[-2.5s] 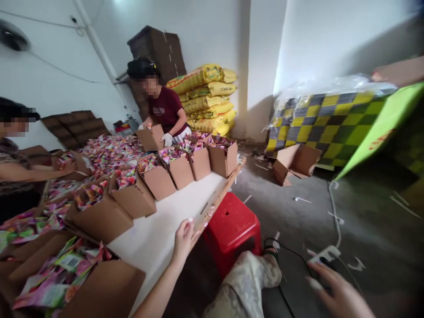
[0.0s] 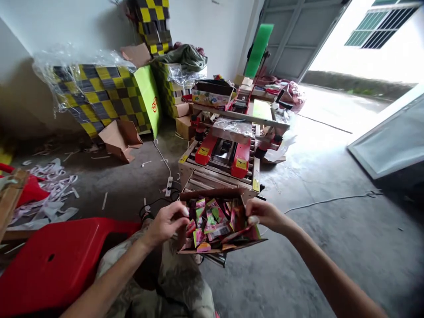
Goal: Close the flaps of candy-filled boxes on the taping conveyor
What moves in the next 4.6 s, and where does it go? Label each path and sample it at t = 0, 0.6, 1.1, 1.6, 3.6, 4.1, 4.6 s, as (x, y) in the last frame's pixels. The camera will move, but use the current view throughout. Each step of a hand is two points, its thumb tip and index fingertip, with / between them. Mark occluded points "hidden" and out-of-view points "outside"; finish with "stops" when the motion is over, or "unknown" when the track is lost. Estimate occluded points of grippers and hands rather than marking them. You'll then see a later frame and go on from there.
cardboard box of candy: hidden hidden hidden hidden outside (148, 231) (210, 205)
left hand: (190, 219)/(188, 218) (195, 241)/(202, 221) (209, 227)/(209, 221) unknown
right hand: (244, 219)/(246, 217) (241, 241)/(228, 220) (215, 215)/(216, 199) (209, 215)/(211, 199) outside unknown

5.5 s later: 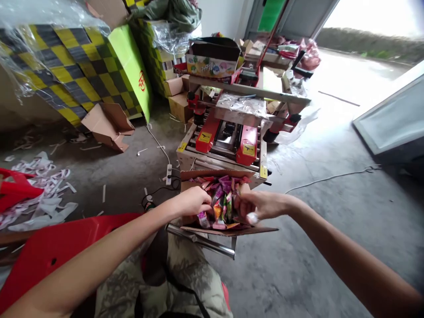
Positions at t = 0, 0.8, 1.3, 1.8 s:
cardboard box of candy: (220, 203) (220, 220) (220, 214) (218, 217)
left hand: (210, 211)/(208, 213) (230, 243)/(238, 239) (225, 215)/(229, 214) unknown
right hand: (250, 231)/(239, 213) (250, 210)/(248, 197) (231, 210)/(242, 194) (219, 211)/(223, 192)

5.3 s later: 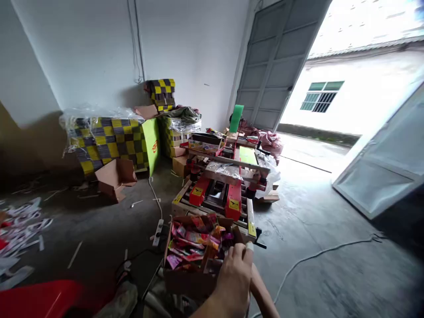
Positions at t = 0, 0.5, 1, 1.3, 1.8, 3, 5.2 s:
cardboard box of candy: (202, 252) (203, 250) (199, 244) (194, 246) (190, 249) (196, 255) hidden
left hand: (247, 280)/(252, 247) (188, 262)/(199, 236) (193, 261)/(203, 236) (197, 254)/(192, 227) (163, 234)/(162, 217) (194, 240)/(199, 226) unknown

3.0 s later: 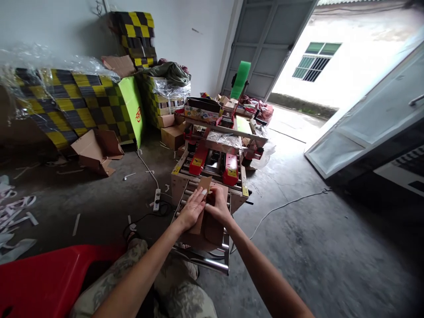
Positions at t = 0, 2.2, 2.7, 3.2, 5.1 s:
cardboard box of candy: hidden hidden (126, 266) (210, 214) (206, 222)
right hand: (205, 202)/(207, 190) outside unknown

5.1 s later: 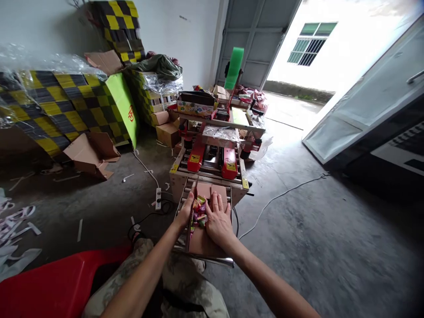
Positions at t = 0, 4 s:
left hand: (194, 190)/(198, 183) (220, 223)/(223, 204)
right hand: (207, 214)/(204, 197) (224, 207)/(225, 207)

